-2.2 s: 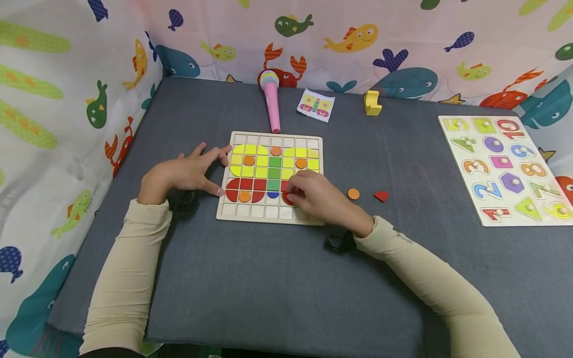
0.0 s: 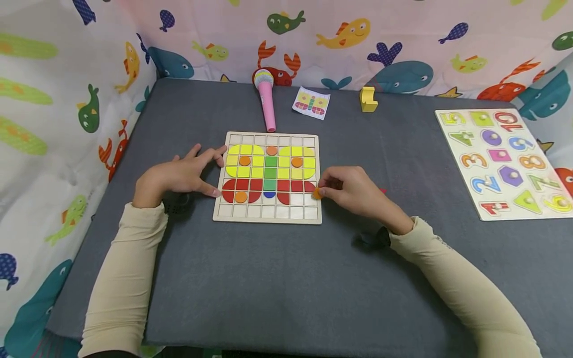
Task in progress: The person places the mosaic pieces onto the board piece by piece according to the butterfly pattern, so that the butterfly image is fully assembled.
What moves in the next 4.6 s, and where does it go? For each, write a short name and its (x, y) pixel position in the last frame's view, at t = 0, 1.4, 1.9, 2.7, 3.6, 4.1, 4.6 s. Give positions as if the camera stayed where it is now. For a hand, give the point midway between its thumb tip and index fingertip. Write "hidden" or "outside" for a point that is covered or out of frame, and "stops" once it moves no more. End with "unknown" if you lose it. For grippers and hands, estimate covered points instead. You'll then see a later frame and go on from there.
orange round mosaic piece: (317, 194) (297, 198) stops
red quarter-circle mosaic piece: (383, 192) (383, 192) (381, 192) (377, 192) (360, 188) (325, 193) (308, 199)
right hand: (321, 191) (311, 186) (327, 183) (374, 192) (359, 187) (330, 191) (314, 198)

